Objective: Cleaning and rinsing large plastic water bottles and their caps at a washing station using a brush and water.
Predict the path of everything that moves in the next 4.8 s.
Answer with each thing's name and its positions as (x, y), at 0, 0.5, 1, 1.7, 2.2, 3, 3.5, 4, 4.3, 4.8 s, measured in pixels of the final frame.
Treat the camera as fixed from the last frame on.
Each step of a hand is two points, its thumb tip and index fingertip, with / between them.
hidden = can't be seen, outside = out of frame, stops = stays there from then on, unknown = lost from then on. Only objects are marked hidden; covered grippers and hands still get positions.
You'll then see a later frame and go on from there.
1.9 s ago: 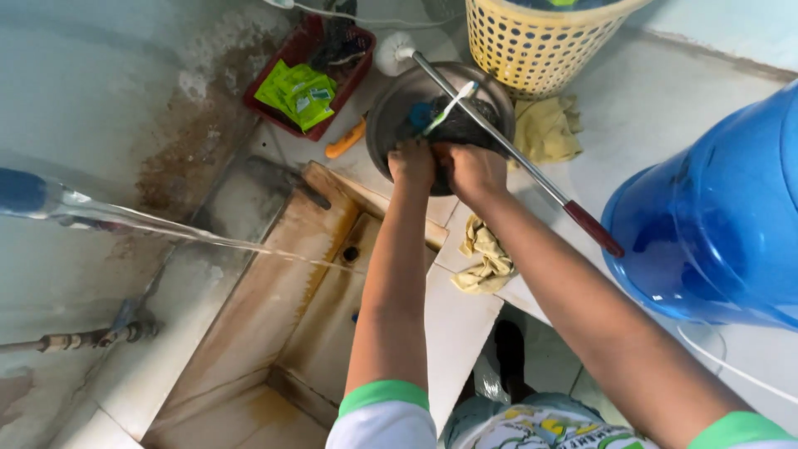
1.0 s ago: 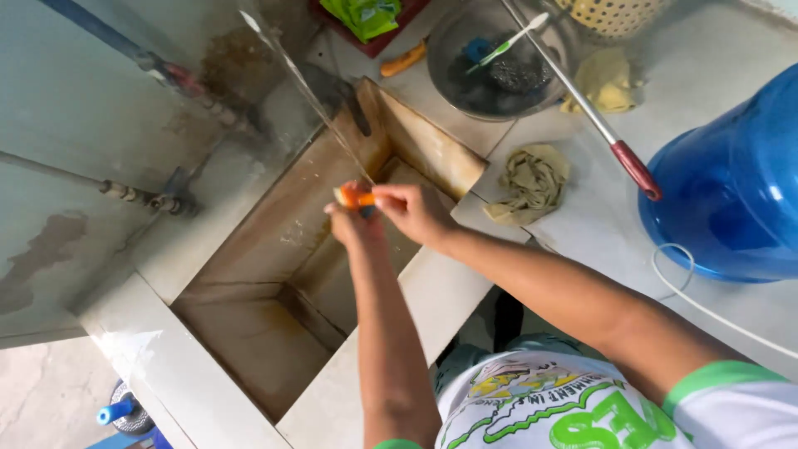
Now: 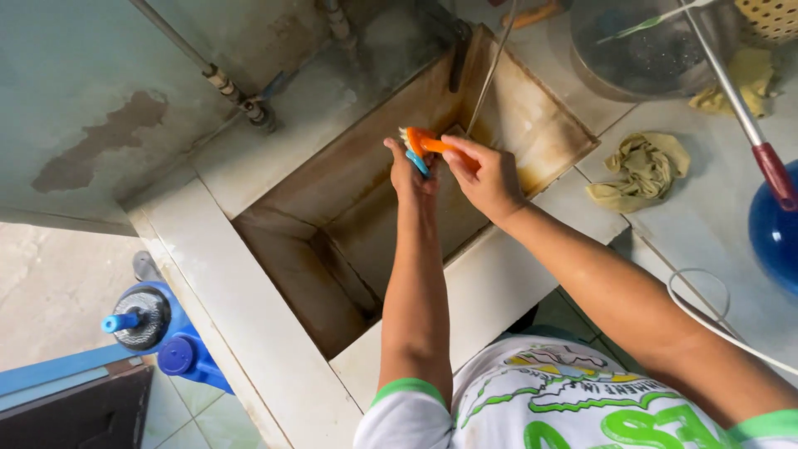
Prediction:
small blue bottle cap: (416, 162) (411, 143) (416, 148) (440, 126) (472, 121) hidden hidden (458, 177) (437, 174) (374, 182)
orange scrub brush: (436, 146) (456, 165) (494, 169) (482, 150) (503, 143) (662, 74) (668, 96) (684, 89) stops
green and white toothbrush: (648, 24) (648, 24) (648, 24) (648, 24) (648, 24) (706, 7) outside (621, 55) (469, 166) (414, 196)
left hand: (385, 140)/(416, 143) (376, 113)/(406, 125) (400, 127)/(407, 125) (401, 113)/(452, 101) (438, 118)/(478, 108) (648, 13)/(636, 17) outside/(655, 10) (419, 161)/(464, 147) (394, 164)/(438, 143) (328, 196)/(359, 159)
right hand: (449, 158)/(447, 139) (469, 179)/(467, 161) (496, 177)/(495, 161) (492, 164)/(488, 143) (505, 154)/(508, 134) (668, 56)/(681, 37) (674, 41)/(680, 10) (637, 69)/(633, 75) (490, 169)/(489, 168) (430, 208)/(434, 208)

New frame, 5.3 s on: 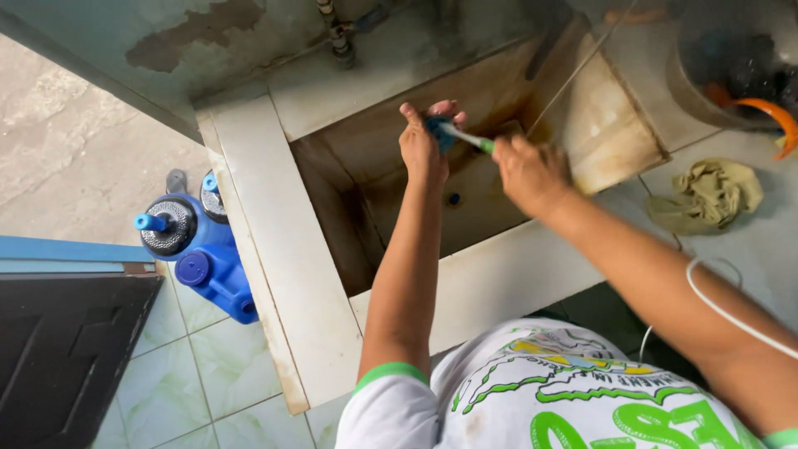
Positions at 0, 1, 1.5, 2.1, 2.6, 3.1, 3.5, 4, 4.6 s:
small blue bottle cap: (440, 132) (456, 123) (457, 127) (459, 128) (457, 143) (466, 136) (460, 124) (540, 120) (501, 153)
green and white toothbrush: (479, 142) (474, 168) (483, 169) (471, 162) (505, 140) (501, 126) (492, 162) (585, 143) hidden
left hand: (401, 106)/(446, 108) (421, 92)/(469, 108) (422, 95)/(468, 112) (426, 105)/(465, 108) (420, 103)/(480, 129) (436, 108)/(466, 138) (443, 105)/(453, 112) (533, 119)/(538, 123) (477, 144)/(493, 144)
right hand: (498, 155)/(501, 156) (493, 178)/(489, 175) (501, 174)/(495, 176) (476, 172)/(483, 186) (520, 143)/(520, 142) (513, 132)/(515, 126) (508, 172)/(506, 174) (587, 161)/(590, 168) (692, 118)/(689, 110)

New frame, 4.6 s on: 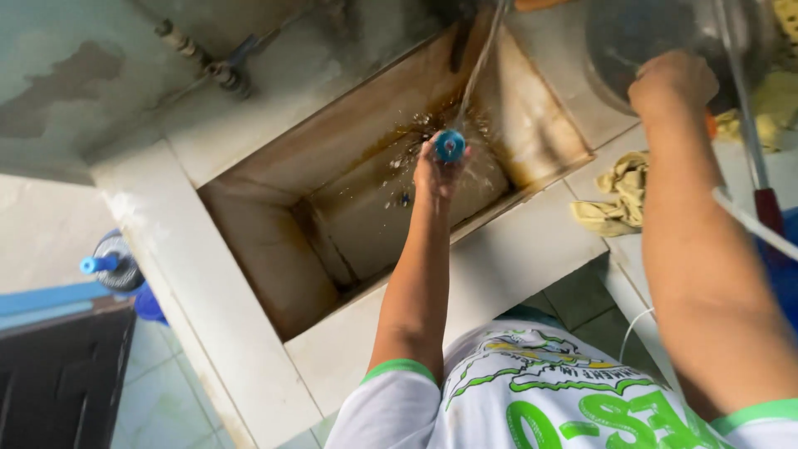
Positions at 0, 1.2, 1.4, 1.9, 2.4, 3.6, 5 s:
small blue bottle cap: (450, 146) (424, 130) (432, 142) (428, 148) (424, 153) (424, 136) (434, 160)
green and white toothbrush: hidden (463, 165) (445, 175) (440, 160) (452, 171) (462, 173) (469, 198)
left hand: (422, 140)/(441, 136) (400, 124)/(413, 114) (408, 127)/(420, 124) (414, 128)/(426, 129) (381, 131)/(437, 129) (384, 118)/(423, 96) (388, 114)/(431, 146)
right hand: (645, 88)/(642, 79) (475, 176)/(469, 161) (452, 184)/(457, 186) (452, 174)/(453, 162) (465, 180)/(469, 167) (474, 186)/(477, 174) (483, 215)/(487, 202)

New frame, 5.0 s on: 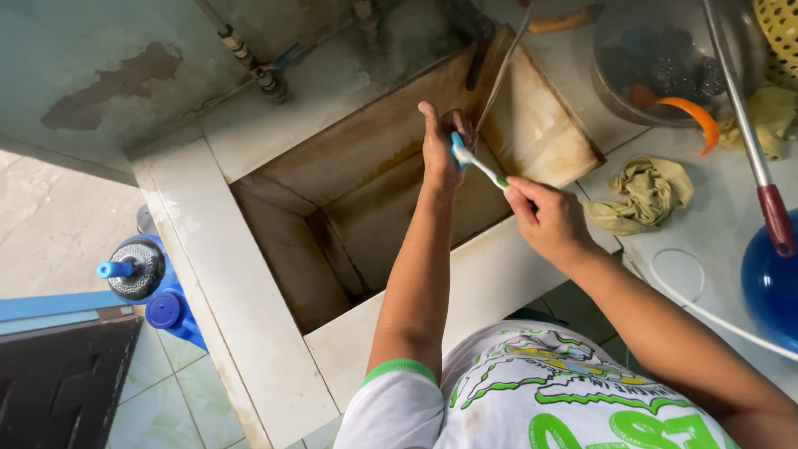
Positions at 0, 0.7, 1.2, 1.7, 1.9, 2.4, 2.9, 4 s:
small blue bottle cap: (458, 148) (476, 123) (479, 120) (497, 127) (483, 140) (464, 125) (446, 110) (465, 131)
green and white toothbrush: (494, 177) (500, 174) (498, 150) (531, 143) (565, 138) (639, 56) stops
left hand: (418, 103)/(455, 135) (447, 96)/(472, 102) (429, 104)/(474, 107) (439, 110)/(490, 114) (469, 107)/(484, 118) (473, 100)/(495, 90) (436, 109)/(455, 98) (447, 123)/(448, 112)
right hand: (508, 192)/(511, 181) (511, 189)/(512, 180) (512, 171)/(512, 166) (540, 162)/(537, 148) (571, 153)/(569, 152) (507, 108)/(508, 98) (457, 94)/(469, 99) (473, 146)/(471, 124)

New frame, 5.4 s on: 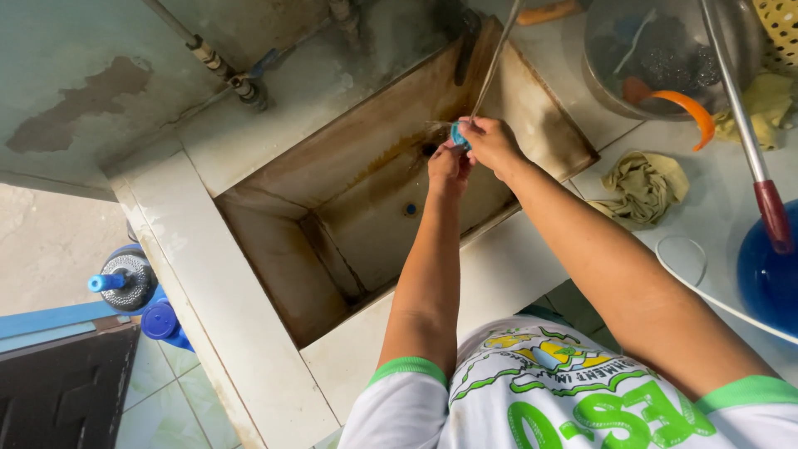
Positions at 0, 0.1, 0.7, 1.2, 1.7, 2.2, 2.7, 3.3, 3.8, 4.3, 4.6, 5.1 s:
small blue bottle cap: (460, 135) (462, 127) (450, 118) (475, 127) (461, 121) (458, 123) (463, 122) (501, 152) outside hidden hidden hidden
large uncapped blue water bottle with black top: (771, 271) (771, 271) (771, 271) (771, 271) (771, 271) (771, 271) (771, 271) (771, 271) (771, 271) outside outside hidden
left hand: (462, 143)/(463, 137) (459, 137)/(463, 133) (460, 124)/(447, 120) (463, 123)/(454, 128) (450, 122)/(455, 127) (457, 131)/(456, 133) (458, 133)/(453, 128) (469, 173)/(461, 161) outside unknown
right hand: (460, 127)/(457, 122) (454, 128)/(456, 119) (460, 107)/(455, 107) (478, 117)/(473, 111) (469, 127)/(457, 109) (459, 131)/(469, 117) (466, 129)/(466, 130) (503, 145)/(504, 148) outside unknown

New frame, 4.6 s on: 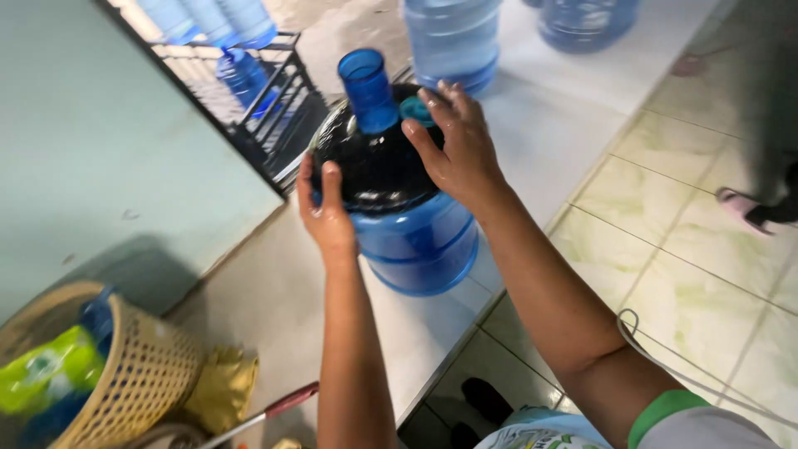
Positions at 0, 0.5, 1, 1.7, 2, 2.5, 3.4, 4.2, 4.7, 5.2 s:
small blue bottle cap: (419, 111) (533, 16) outside outside hidden hidden hidden hidden hidden hidden
large uncapped blue water bottle with black top: (399, 187) (484, 109) (564, 53) outside outside hidden hidden hidden hidden hidden
left hand: (329, 165)/(309, 153) (479, 107)/(418, 93) (552, 42)/(494, 30) (583, 90)/(546, 79) (468, 227)/(438, 226) outside unknown
right hand: (409, 123)/(420, 95) (546, 40)/(543, 7) outside (618, 79)/(614, 51) (503, 219)/(490, 204) outside unknown

